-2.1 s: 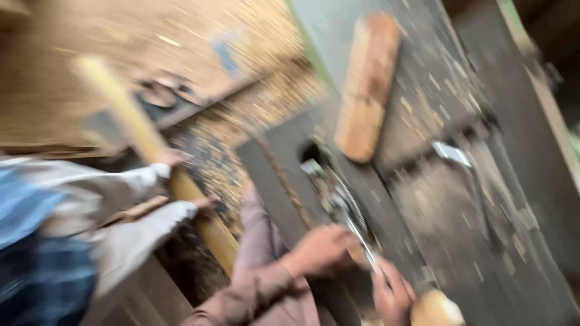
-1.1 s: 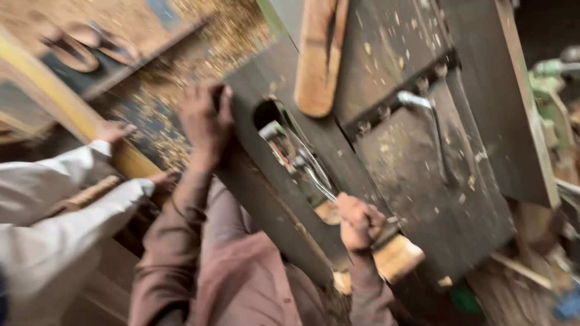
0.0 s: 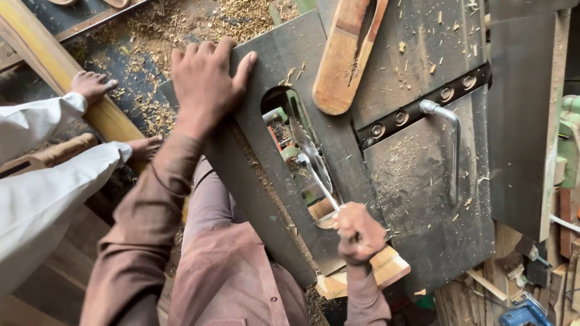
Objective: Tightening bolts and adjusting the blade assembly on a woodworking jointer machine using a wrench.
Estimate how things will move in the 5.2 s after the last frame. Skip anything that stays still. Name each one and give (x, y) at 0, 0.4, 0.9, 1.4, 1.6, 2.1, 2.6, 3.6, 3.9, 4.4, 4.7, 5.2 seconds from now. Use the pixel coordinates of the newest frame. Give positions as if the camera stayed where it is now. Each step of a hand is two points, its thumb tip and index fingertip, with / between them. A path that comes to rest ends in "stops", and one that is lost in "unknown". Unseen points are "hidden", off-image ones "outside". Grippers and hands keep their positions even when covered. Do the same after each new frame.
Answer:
steel open-end wrench: (326, 192) (326, 177) (324, 143) (334, 168) (330, 171) (347, 154) (370, 175) (339, 205) (342, 209) (336, 212) (341, 210) (328, 171)
left hand: (250, 55)/(224, 46) (263, 52)/(228, 64) (265, 59)/(220, 82) (276, 64)/(234, 86) (277, 71)/(236, 81) (271, 77)/(235, 90) (275, 51)/(238, 70) (271, 49)/(239, 62) (273, 54)/(245, 59) (276, 56)/(243, 66) (277, 53)/(246, 62) (277, 51)/(245, 59)
right hand: (346, 226)/(340, 229) (347, 208)/(347, 222) (322, 156)/(326, 174) (315, 187)/(333, 201) (300, 186)/(325, 197) (308, 158)/(333, 181) (370, 187)/(365, 200) (358, 246)/(352, 250) (359, 245)/(359, 252) (334, 246)/(344, 257) (336, 243)/(349, 255) (313, 175)/(331, 191)

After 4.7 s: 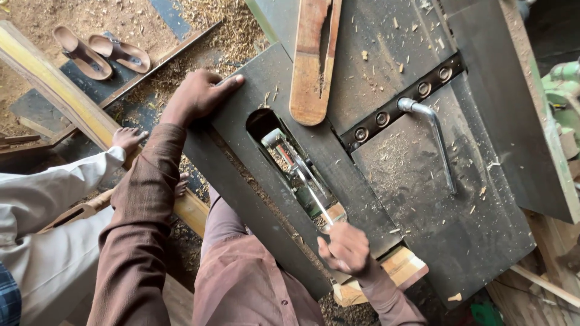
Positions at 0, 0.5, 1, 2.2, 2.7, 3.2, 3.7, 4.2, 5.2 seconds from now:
steel open-end wrench: (320, 205) (290, 168) (293, 161) (303, 173) (261, 175) (217, 176) (220, 168) stops
slotted oval wooden insert plate: (315, 51) (315, 51) (315, 51) (315, 51) (292, 33) (310, 85) (286, 147) (286, 154) (283, 156)
left hand: (240, 78)/(223, 91) (241, 76)/(222, 89) (242, 75)/(225, 93) (255, 98)/(230, 85) (262, 191)/(254, 182) (223, 186)/(215, 190) (230, 178)/(227, 183) (233, 177)/(227, 181) (231, 178)/(225, 186)
right hand: (319, 236)/(333, 245) (277, 173)/(296, 185) (269, 143)/(289, 161) (283, 172)/(287, 180) (277, 78)/(303, 55) (300, 149)/(323, 105) (305, 205)/(315, 169) (306, 208)/(315, 173) (297, 207)/(312, 178)

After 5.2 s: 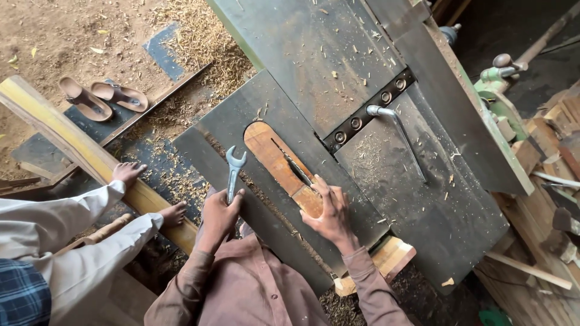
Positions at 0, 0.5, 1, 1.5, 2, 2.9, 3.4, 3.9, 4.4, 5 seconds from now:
steel open-end wrench: (232, 184) (229, 183) (227, 182) (225, 185) (225, 184) (230, 173) (231, 175) (217, 142) (211, 128) (204, 116)
slotted oval wooden insert plate: (285, 169) (285, 170) (286, 169) (284, 171) (285, 174) (288, 175) (287, 174) (287, 175) (277, 171) (272, 161)
left hand: (242, 191)/(236, 201) (240, 190)/(231, 207) (239, 189)/(228, 207) (238, 190)/(232, 206) (236, 190)/(227, 208) (240, 179)/(233, 180) (240, 177)/(233, 187) (243, 141)/(240, 140) (233, 125)/(233, 133) (226, 114)/(224, 126)
right hand: (303, 212)/(314, 183) (300, 213)/(320, 182) (299, 213)/(324, 185) (299, 209)/(327, 188) (314, 210)/(326, 197) (271, 194)/(292, 171) (277, 190)/(294, 174) (274, 194)/(291, 172) (297, 225)/(324, 199) (296, 223)/(322, 191)

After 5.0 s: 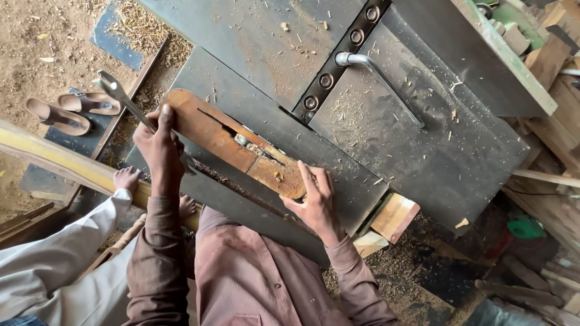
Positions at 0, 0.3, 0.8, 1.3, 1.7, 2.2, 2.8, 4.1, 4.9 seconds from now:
steel open-end wrench: (141, 118) (147, 119) (167, 103) (182, 119) (186, 118) (195, 120) (176, 123) (184, 119) (181, 120)
slotted oval wooden insert plate: (236, 145) (241, 147) (246, 148) (255, 157) (259, 158) (262, 156) (257, 154) (258, 166) (258, 166)
left hand: (165, 108)/(172, 120) (174, 111)/(179, 126) (183, 111)/(182, 126) (196, 124)/(187, 142) (209, 129)/(182, 137) (209, 128)/(190, 127) (186, 127)/(177, 133) (200, 117)/(183, 128) (196, 117)/(189, 124)
right hand: (286, 199)/(303, 161) (287, 198)/(303, 160) (289, 199)/(306, 163) (294, 204)/(310, 169) (300, 205)/(317, 172) (302, 203)/(315, 172) (330, 191)/(331, 183) (302, 179)/(313, 180) (307, 183)/(316, 176)

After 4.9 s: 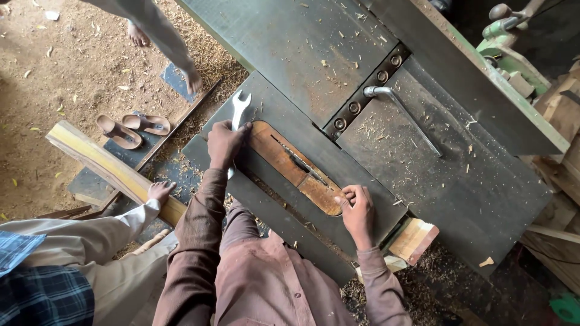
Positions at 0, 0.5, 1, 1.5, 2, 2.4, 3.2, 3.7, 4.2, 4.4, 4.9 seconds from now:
steel open-end wrench: (236, 125) (236, 121) (241, 166) (298, 233) (268, 218) (255, 230) (273, 222) (275, 221) (293, 221) (293, 226) (310, 243)
L-shaped socket wrench: (407, 114) (407, 114) (407, 114) (407, 114) (407, 114) (411, 110) (458, 231) (374, 244) (346, 247) (339, 246) (325, 251)
left hand: (249, 123)/(241, 131) (248, 120)/(240, 130) (251, 170)/(253, 178) (300, 227)/(304, 229) (266, 202)/(272, 214) (247, 210)/(256, 222) (277, 212)/(282, 223) (282, 215)/(286, 227) (305, 230)/(302, 234) (305, 234)/(302, 238) (305, 258)/(309, 239)
right hand: (335, 198)/(344, 191) (337, 195)/(345, 191) (327, 216)/(328, 211) (294, 257)/(294, 251) (370, 160)/(373, 160) (392, 96)/(404, 99) (463, 210)/(454, 219) (385, 214)/(377, 219) (340, 253)/(333, 237) (330, 254)/(324, 237) (312, 261)/(308, 241)

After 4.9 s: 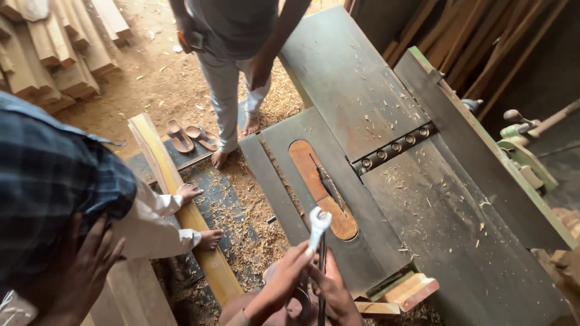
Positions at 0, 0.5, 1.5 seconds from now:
steel open-end wrench: (314, 243) (332, 314) outside
L-shaped socket wrench: (323, 263) (325, 304) outside
left hand: (306, 251)/(313, 243) outside/(317, 324) outside
right hand: (309, 264)/(310, 251) (322, 316)/(317, 310) outside

